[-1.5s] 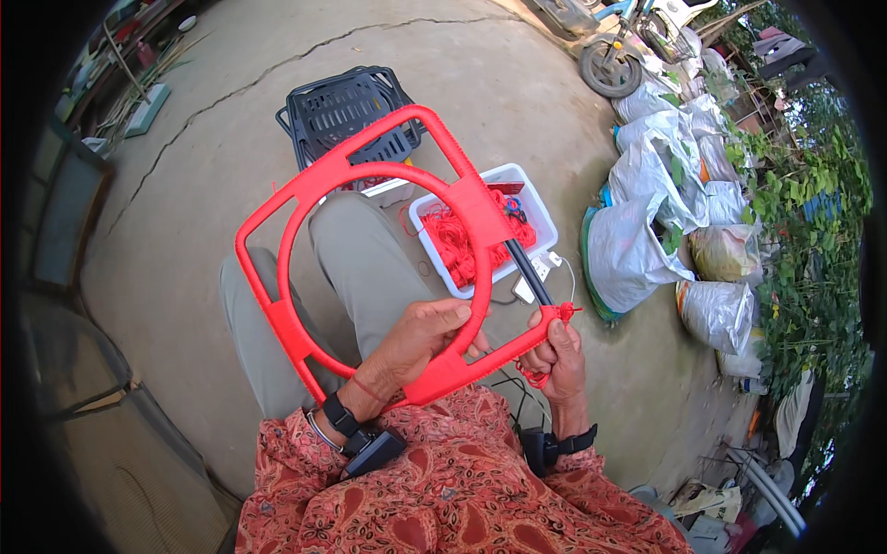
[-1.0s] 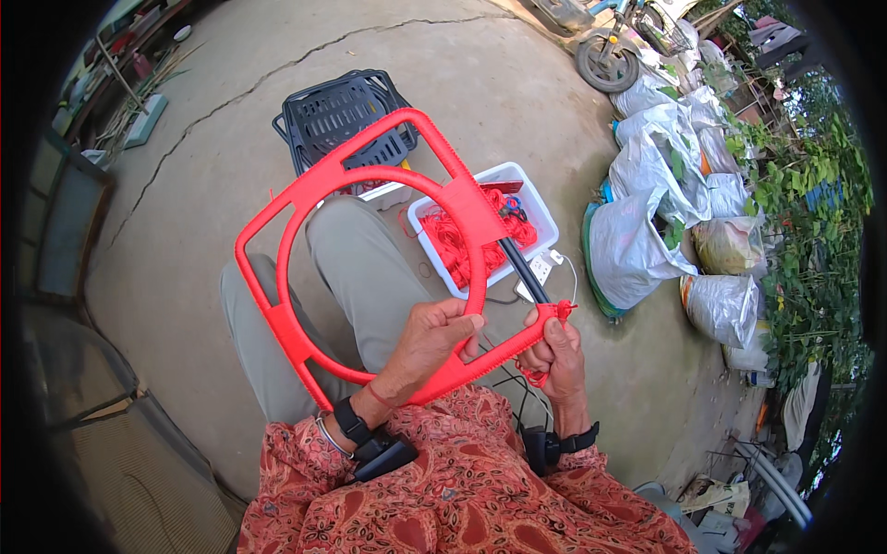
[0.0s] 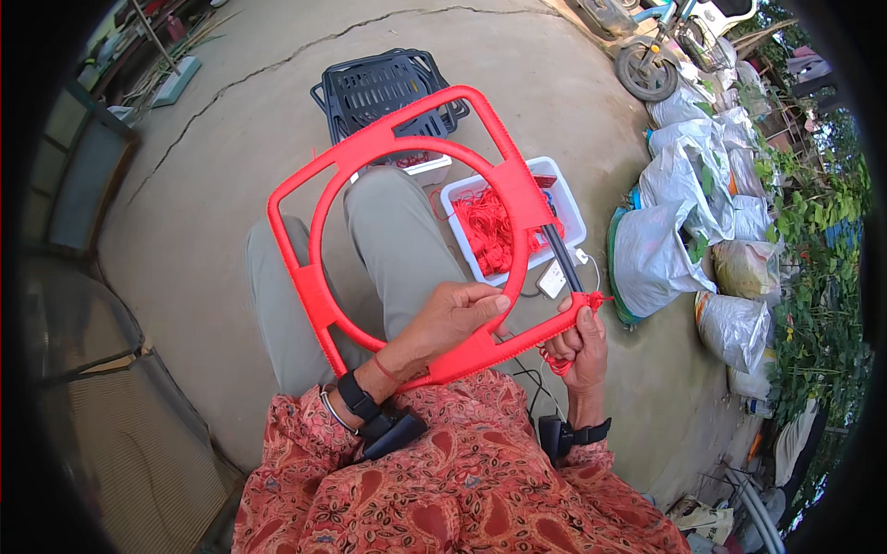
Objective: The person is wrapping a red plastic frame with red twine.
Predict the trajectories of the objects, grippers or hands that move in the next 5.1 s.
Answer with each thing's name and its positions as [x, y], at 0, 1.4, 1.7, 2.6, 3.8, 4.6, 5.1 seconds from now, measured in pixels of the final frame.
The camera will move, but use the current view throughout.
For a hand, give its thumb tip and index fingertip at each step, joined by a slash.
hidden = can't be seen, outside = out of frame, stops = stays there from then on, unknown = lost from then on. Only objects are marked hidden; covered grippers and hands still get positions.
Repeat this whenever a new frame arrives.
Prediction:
red twine-wrapped plastic frame: [419, 244] [410, 233] [407, 222] [393, 192] [420, 230] [360, 212] [272, 249]
small bundle of red twine: [575, 332] [575, 313] [582, 301] [584, 319] [574, 325] [449, 293] [417, 343]
left hand: [506, 302]/[512, 305] [290, 302]/[272, 271] [294, 307]/[275, 274] [261, 207]/[254, 185] [289, 197]/[277, 180] [357, 163]/[401, 178] [227, 249]/[299, 225]
right hand: [590, 306]/[563, 308] [577, 290]/[558, 290] [587, 277]/[568, 276] [576, 303]/[556, 294] [569, 309]/[550, 301] [409, 303]/[416, 292] [381, 391]/[358, 339]

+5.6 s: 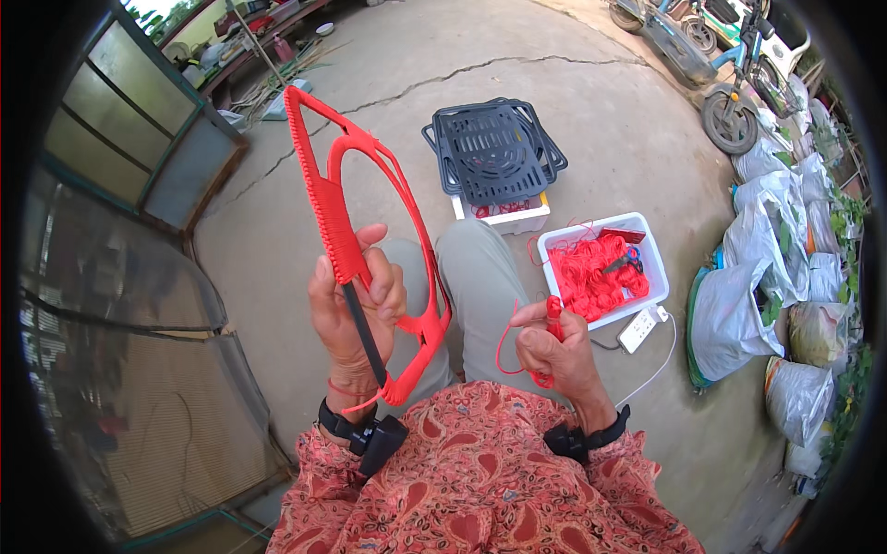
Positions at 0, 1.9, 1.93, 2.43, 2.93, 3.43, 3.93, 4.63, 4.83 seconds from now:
small bundle of red twine: [552, 337] [488, 429] [497, 432] [631, 317] [533, 298] [543, 283] [622, 268] [493, 360] [494, 358]
left hand: [315, 252]/[384, 225] [434, 466]/[450, 402] [447, 472]/[469, 418] [407, 447]/[424, 439] [326, 438]/[351, 442] [280, 402]/[303, 422] [255, 444]/[284, 450] [422, 395]/[411, 390] [416, 396]/[406, 385]
right hand: [526, 336]/[516, 323] [478, 405]/[431, 426] [506, 402]/[448, 429] [669, 246]/[644, 273] [569, 233]/[539, 229] [577, 228]/[560, 232] [629, 232]/[617, 234] [440, 384]/[432, 367] [439, 381]/[432, 366]

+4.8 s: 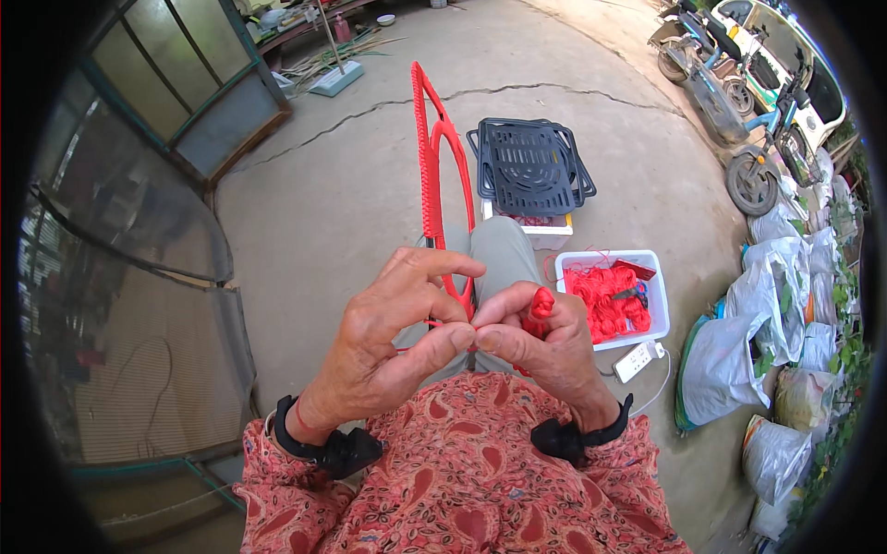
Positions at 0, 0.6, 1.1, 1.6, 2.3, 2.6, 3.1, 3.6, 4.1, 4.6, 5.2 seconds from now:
red twine-wrapped plastic frame: [442, 201] [458, 219] [532, 209] [560, 255] [571, 265] [573, 261] [567, 256] [568, 259] [566, 256] [550, 247] [549, 244]
small bundle of red twine: [538, 319] [561, 337] [617, 363] [641, 378] [667, 393] [659, 390] [650, 382] [651, 368] [652, 370] [625, 371] [625, 366]
left hand: [468, 336]/[455, 328] [453, 341]/[471, 321] [574, 334]/[579, 332] [625, 351]/[626, 349] [637, 375]/[636, 374] [628, 370]/[639, 355] [615, 358]/[629, 338] [617, 356]/[627, 335] [604, 361]/[619, 331] [584, 353]/[600, 326] [576, 344]/[588, 311]
right hand: [484, 333]/[478, 318] [533, 327]/[533, 324] [619, 334]/[614, 331] [651, 345]/[642, 342] [654, 374]/[651, 372] [645, 371]/[643, 361] [621, 361]/[620, 350] [627, 349]/[623, 340] [620, 365]/[617, 351] [591, 346]/[598, 334] [585, 350]/[585, 342]

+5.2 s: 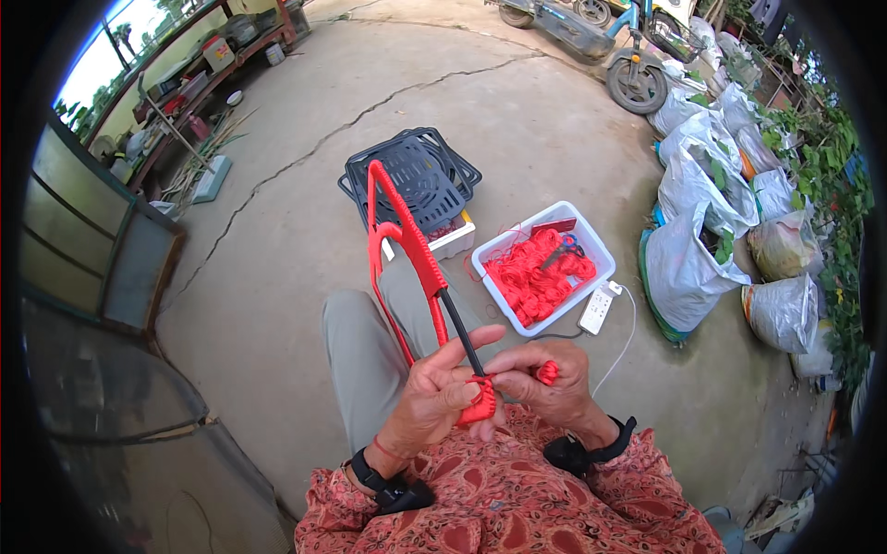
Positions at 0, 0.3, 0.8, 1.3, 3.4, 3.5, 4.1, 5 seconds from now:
red twine-wrapped plastic frame: [419, 288] [420, 287] [420, 288] [418, 288] [444, 290] stops
small bundle of red twine: [546, 374] [548, 371] [553, 365] [562, 361] [607, 385] [606, 383] [593, 352] [583, 349]
left hand: [475, 384]/[490, 330] [475, 382]/[495, 349] [475, 370]/[493, 366] [481, 363]/[491, 366] [541, 323]/[549, 298] [541, 323]/[549, 298] [537, 324]/[542, 300] [517, 331]/[533, 318]
right hand: [494, 379]/[492, 369] [500, 380]/[500, 368] [511, 371]/[507, 363] [518, 370]/[512, 358] [582, 367]/[592, 372] [586, 363]/[594, 368] [558, 339]/[566, 338] [557, 332]/[562, 334]

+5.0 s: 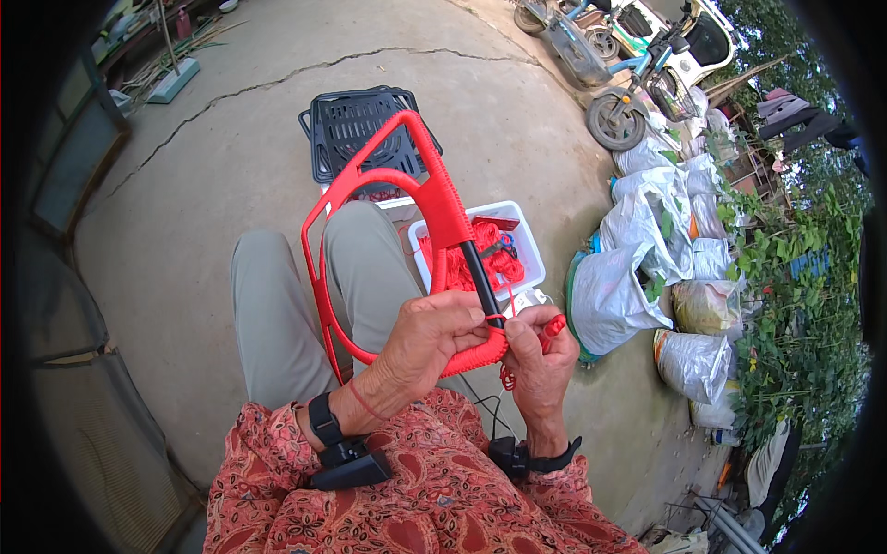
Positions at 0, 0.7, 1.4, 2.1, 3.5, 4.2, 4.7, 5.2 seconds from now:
red twine-wrapped plastic frame: [402, 249] [404, 250] [405, 250] [404, 250] [416, 242] [420, 242] [411, 243] [400, 252]
small bundle of red twine: [538, 343] [546, 385] [541, 378] [537, 369] [534, 330] [529, 329] [613, 360] hidden
right hand: [515, 321]/[518, 324] [536, 364]/[542, 367] [521, 355]/[529, 366] [521, 341]/[530, 354] [524, 292]/[507, 296] [514, 295]/[509, 295] [622, 354]/[620, 363] unknown

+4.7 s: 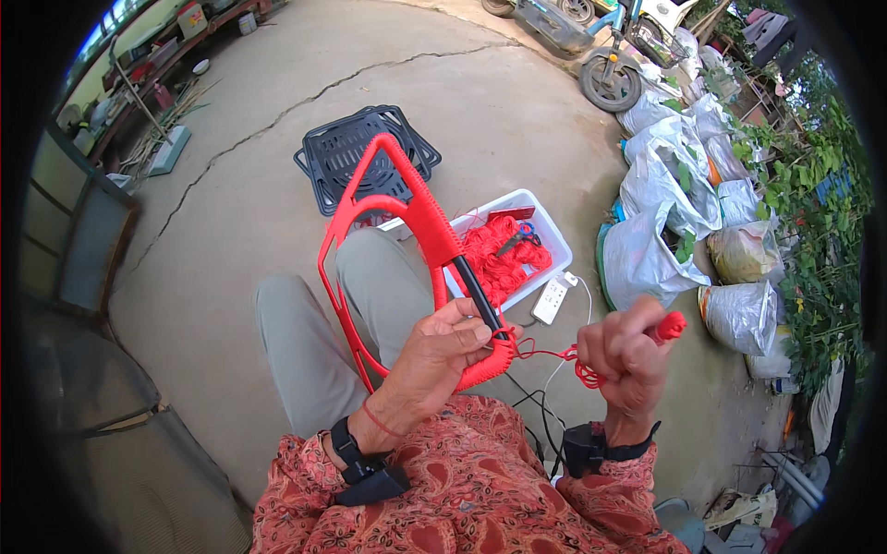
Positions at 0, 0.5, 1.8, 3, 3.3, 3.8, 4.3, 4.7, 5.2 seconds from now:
red twine-wrapped plastic frame: [406, 263] [396, 275] [404, 271] [402, 269] [401, 272] [385, 275] [384, 280] [384, 272] [379, 270]
small bundle of red twine: [624, 353] hidden [579, 359] [573, 358] [522, 388] [554, 363] [572, 386] [566, 367] [551, 368]
left hand: [493, 323]/[499, 309] [483, 335]/[493, 312] [495, 328]/[502, 309] [498, 328]/[507, 331] [494, 330]/[505, 326] [476, 346]/[493, 336] [485, 361]/[507, 347] [481, 343]/[498, 331] [467, 352]/[459, 327]

